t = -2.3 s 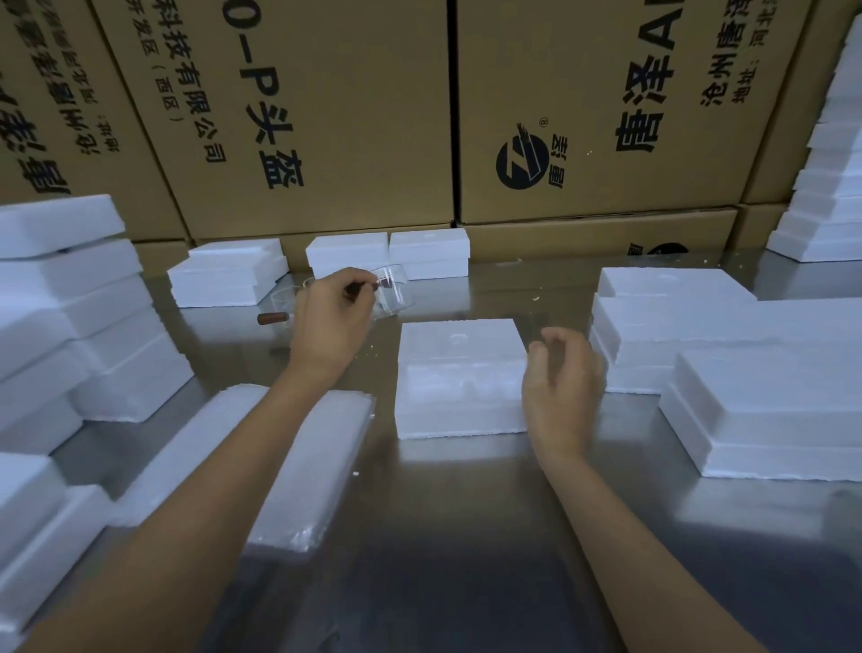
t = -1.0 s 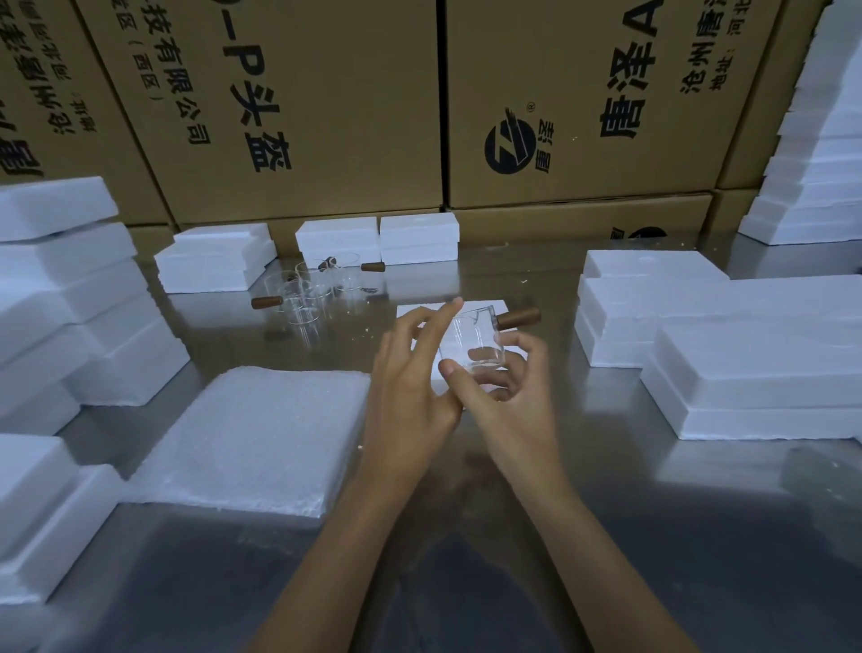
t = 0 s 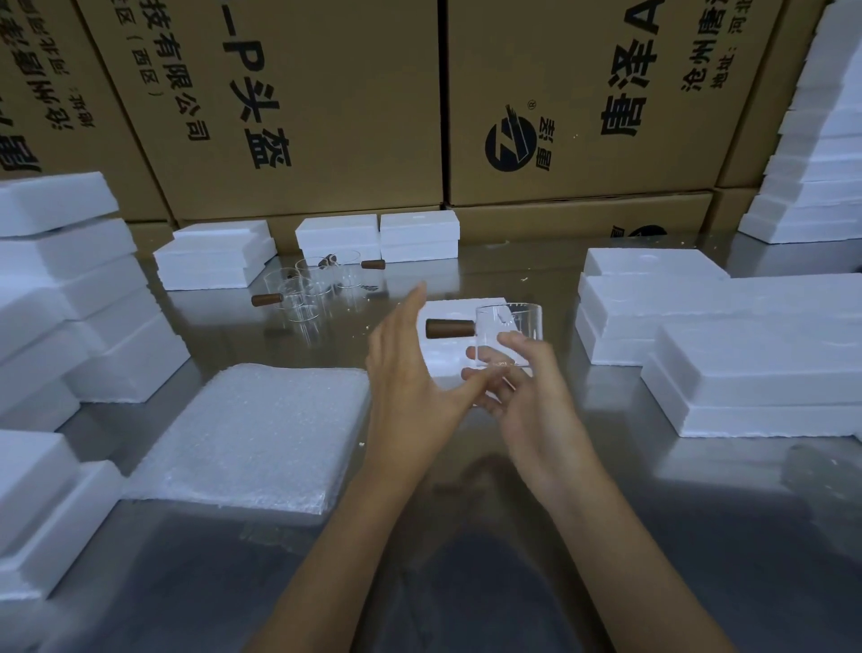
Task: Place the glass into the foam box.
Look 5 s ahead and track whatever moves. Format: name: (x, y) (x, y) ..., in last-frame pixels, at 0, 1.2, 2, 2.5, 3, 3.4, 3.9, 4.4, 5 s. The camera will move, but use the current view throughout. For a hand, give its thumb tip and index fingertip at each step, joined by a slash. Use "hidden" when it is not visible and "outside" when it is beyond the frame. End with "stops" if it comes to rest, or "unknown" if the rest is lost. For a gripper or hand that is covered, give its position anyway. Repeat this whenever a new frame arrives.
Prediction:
glass cup with wooden handle: (506, 334) (478, 344) (473, 340) (479, 331) (468, 340) (485, 341) (485, 344) (492, 341) (427, 366)
bubble wrap bag: (256, 432) (256, 432) (256, 432) (256, 432) (256, 432) (256, 432) (258, 434) (286, 420) (368, 392)
left hand: (494, 367)/(428, 288) (483, 372)/(460, 310) (470, 373)/(447, 308) (495, 369)/(452, 317) (489, 368)/(449, 313) (343, 377)/(335, 379) (327, 409)/(304, 411) (319, 376)/(320, 395) (375, 333)/(388, 346)
right hand: (504, 339)/(492, 341) (537, 316)/(517, 329) (518, 347)/(509, 338) (528, 335)/(510, 346) (505, 350)/(483, 380) (507, 365)/(492, 381) (508, 368)/(495, 386) (513, 365)/(496, 378) (461, 374)/(453, 392)

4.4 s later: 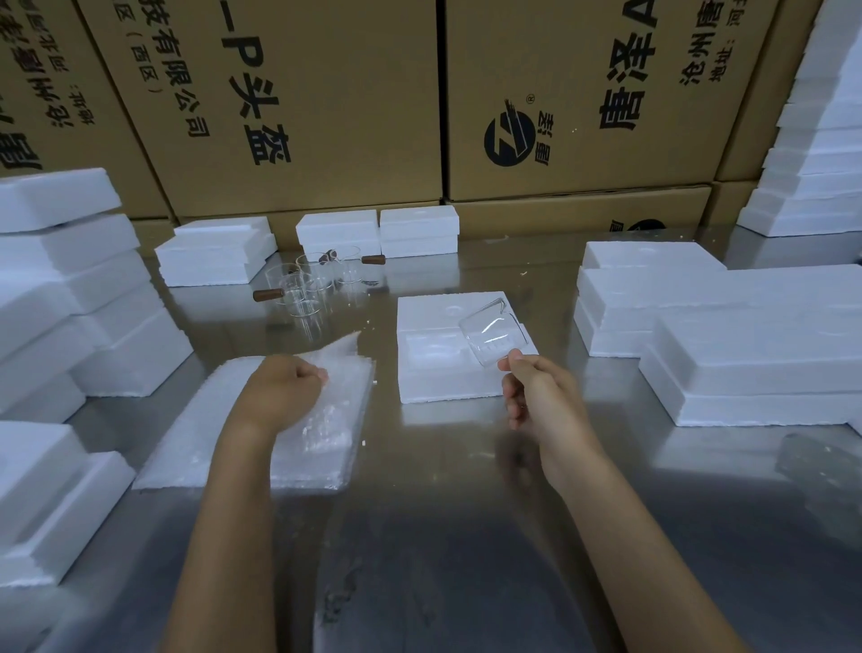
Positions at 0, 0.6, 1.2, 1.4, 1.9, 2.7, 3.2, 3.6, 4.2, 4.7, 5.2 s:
glass cup with wooden handle: (492, 333) (427, 357) (455, 332) (481, 319) (475, 318) (403, 306) (441, 319) (477, 364) (470, 392) (469, 400) (460, 403)
bubble wrap bag: (290, 411) (370, 382) (445, 327) (483, 328) (487, 348) (445, 320) (476, 315) (506, 349) (473, 372) (474, 387) (465, 399)
left hand: (321, 368)/(322, 388) (376, 325)/(389, 337) (484, 381)/(487, 394) (505, 394)/(506, 411) (407, 325)/(418, 342) (422, 315)/(404, 288) (451, 333)/(438, 303) (494, 396)/(463, 354) (456, 383)/(459, 372) (465, 377)/(477, 392) (448, 376)/(464, 393)
right hand: (512, 357)/(496, 369) (460, 364)/(454, 383) (482, 370)/(474, 371) (488, 352)/(452, 370) (484, 361)/(461, 357) (537, 336)/(530, 334) (497, 337)/(490, 333) (520, 333)/(518, 335) (511, 350)/(496, 347) (493, 378)/(477, 392) (483, 391)/(484, 421)

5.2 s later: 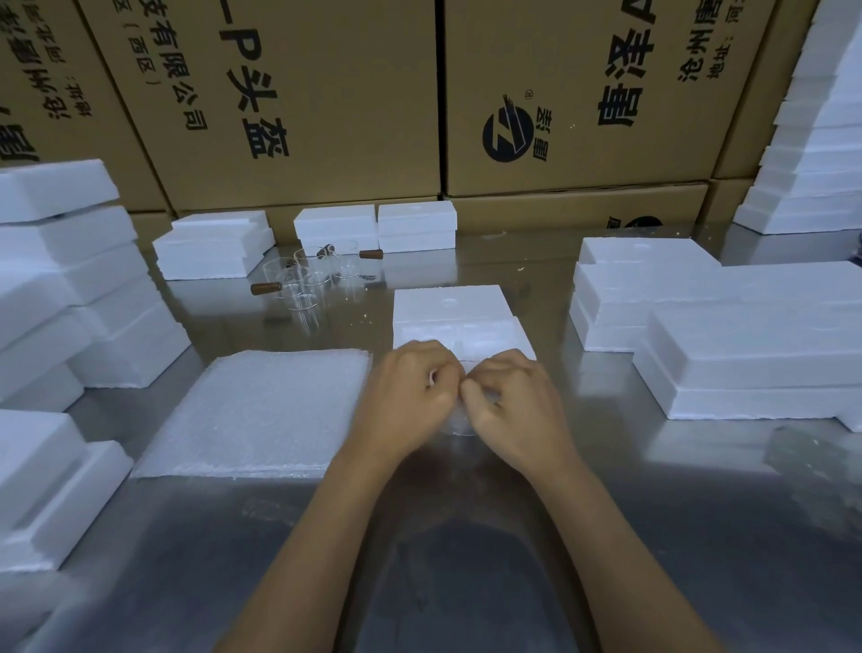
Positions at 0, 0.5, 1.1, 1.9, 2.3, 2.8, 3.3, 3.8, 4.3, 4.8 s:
glass cup with wooden handle: (455, 394) (454, 396) (476, 385) (437, 334) (436, 332) (436, 332) (436, 332) hidden hidden hidden
white foam box base: (465, 342) (465, 342) (465, 342) (465, 342) (465, 342) (465, 342) (465, 342) (465, 342) (465, 342) (449, 349)
white foam box lid: (451, 304) (451, 304) (451, 304) (451, 304) (451, 304) (452, 278) (463, 241) (458, 306) stops
bubble wrap bag: (459, 390) (459, 389) (479, 387) (445, 336) (445, 333) (445, 333) (445, 333) hidden hidden hidden
left hand: (443, 368)/(459, 385) (444, 379)/(448, 401) (493, 402)/(481, 346) (443, 341)/(411, 306) (395, 312)/(375, 292) (396, 298)/(403, 300) (376, 268)/(373, 250) (406, 310)/(395, 295) stops
right hand: (478, 383)/(479, 413) (473, 381)/(493, 420) (526, 360)/(525, 390) (471, 346)/(481, 305) (491, 320)/(521, 291) (520, 295)/(511, 297) (549, 270)/(538, 252) (513, 307)/(525, 294) (511, 306)/(508, 283) (437, 358)/(433, 321)

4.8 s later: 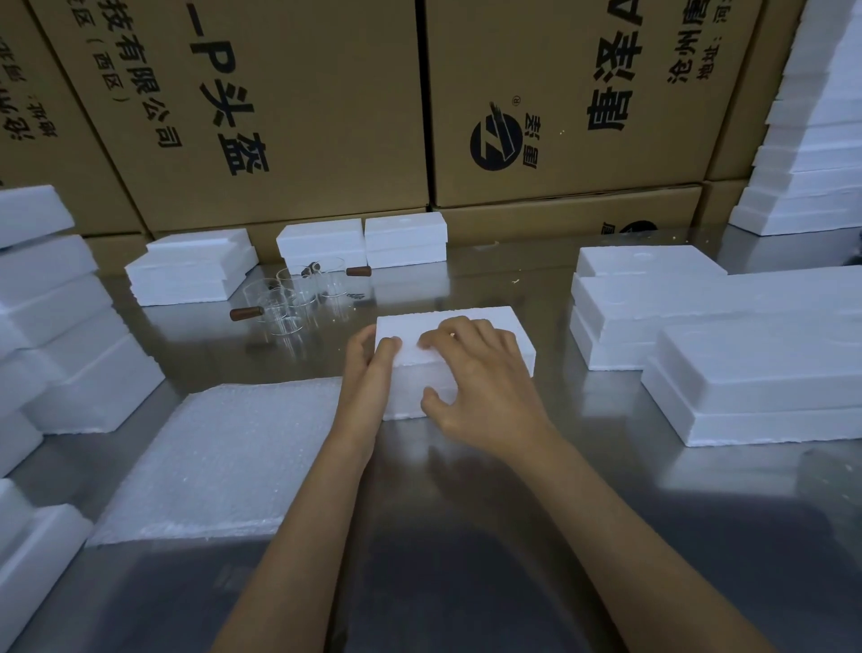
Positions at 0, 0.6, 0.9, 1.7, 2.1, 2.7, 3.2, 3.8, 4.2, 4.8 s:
white foam box base: (444, 394) (491, 366) (494, 351) (511, 297) (518, 293) (514, 294) (525, 294) stops
white foam box lid: (451, 342) (501, 322) (503, 310) (521, 267) stops
white foam box base: (407, 254) (407, 254) (407, 254) (407, 254) (407, 254) (407, 254) (407, 254) (407, 254) (408, 255) (395, 294)
white foam box lid: (405, 228) (405, 228) (405, 228) (405, 228) (405, 228) (405, 228) (405, 228) (405, 228) (406, 232) (392, 266)
left hand: (393, 338)/(385, 321) (443, 347)/(447, 335) (418, 359)/(428, 350) (405, 356)/(419, 350) (405, 356)/(417, 350) (407, 359)/(419, 352) (395, 321)/(388, 302) (379, 263)/(357, 249) (380, 261)/(365, 247) (381, 312)/(341, 292)
right hand: (432, 389)/(426, 348) (485, 363)/(479, 320) (488, 352)/(482, 310) (503, 303)/(501, 264) (510, 298)/(506, 259) (505, 303)/(506, 259) (411, 301)/(423, 279) (431, 251)/(459, 233) (429, 257)/(455, 234) (425, 302)/(443, 275)

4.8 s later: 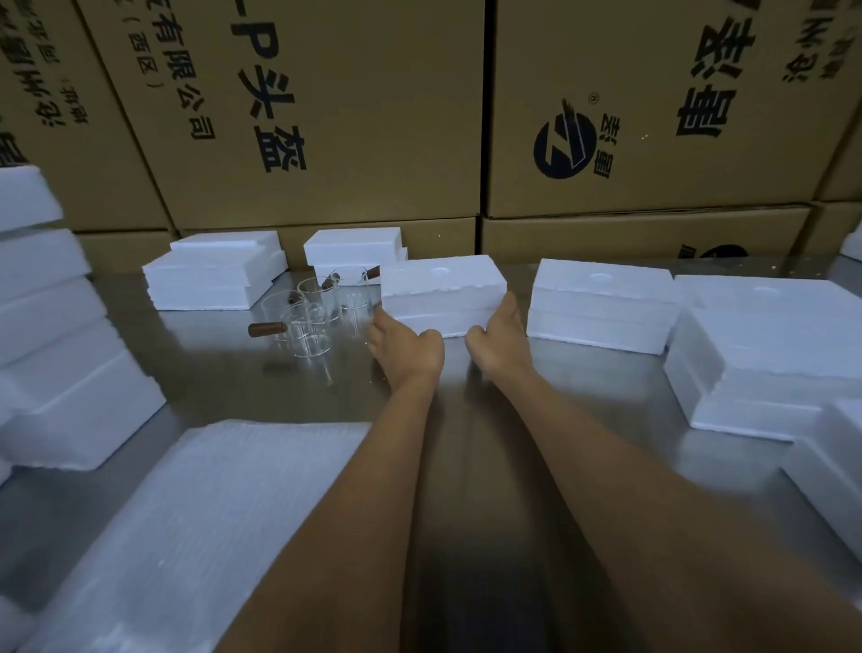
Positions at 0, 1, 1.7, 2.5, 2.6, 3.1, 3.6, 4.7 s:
white foam box base: (443, 319) (592, 571) (572, 530) (639, 570) stops
white foam box lid: (442, 284) (540, 382) (526, 380) stops
glass cup with wooden handle: (306, 330) (306, 330) (306, 330) (306, 330) (308, 329) (343, 327) (532, 342) (581, 366)
left hand: (423, 338)/(377, 311) (433, 410)/(440, 388) (450, 418)/(420, 383) (294, 353)/(261, 317) (315, 351)/(281, 313) (359, 333)/(346, 336) (513, 355)/(478, 305) (513, 394)/(484, 358)
right hand: (477, 329)/(499, 297) (647, 431)/(606, 432) (604, 428)/(602, 407) (653, 399)/(625, 399) (654, 397)/(626, 399) (659, 397)/(630, 399) (540, 431)/(614, 335) (608, 395)/(587, 378)

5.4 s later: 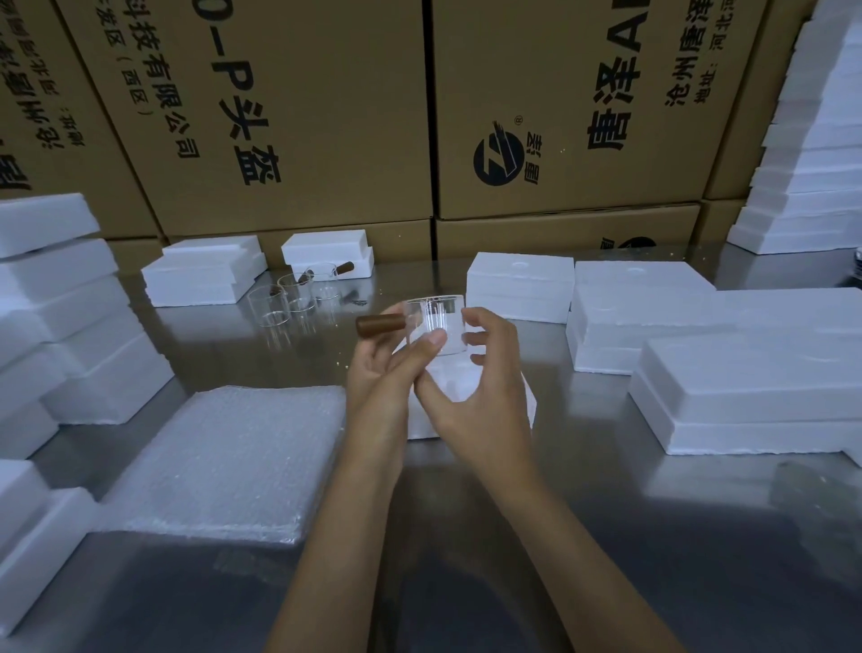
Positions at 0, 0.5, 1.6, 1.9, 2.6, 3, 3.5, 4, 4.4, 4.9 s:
glass cup with wooden handle: (435, 324) (477, 322) (464, 335) (463, 329) (482, 335) (458, 333) (518, 311) (470, 299) (418, 361) (436, 334)
bubble wrap bag: (232, 459) (232, 459) (232, 459) (232, 459) (232, 459) (232, 459) (236, 456) (330, 393) (353, 389) (419, 340)
left hand: (440, 338)/(412, 309) (458, 353)/(419, 303) (469, 370)/(444, 314) (470, 368)/(443, 323) (497, 378)/(459, 315) (464, 363)/(444, 307) (307, 431)/(283, 432) (346, 367)/(356, 364) (349, 339)/(357, 336) (463, 368)/(475, 370)
right hand: (415, 365)/(459, 316) (492, 340)/(480, 337) (507, 332)/(500, 331) (502, 334)/(498, 329) (529, 313)/(510, 342) (482, 356)/(465, 369) (538, 336)/(532, 340) (482, 333)/(468, 340) (449, 374)/(457, 383) (463, 366)/(462, 369)

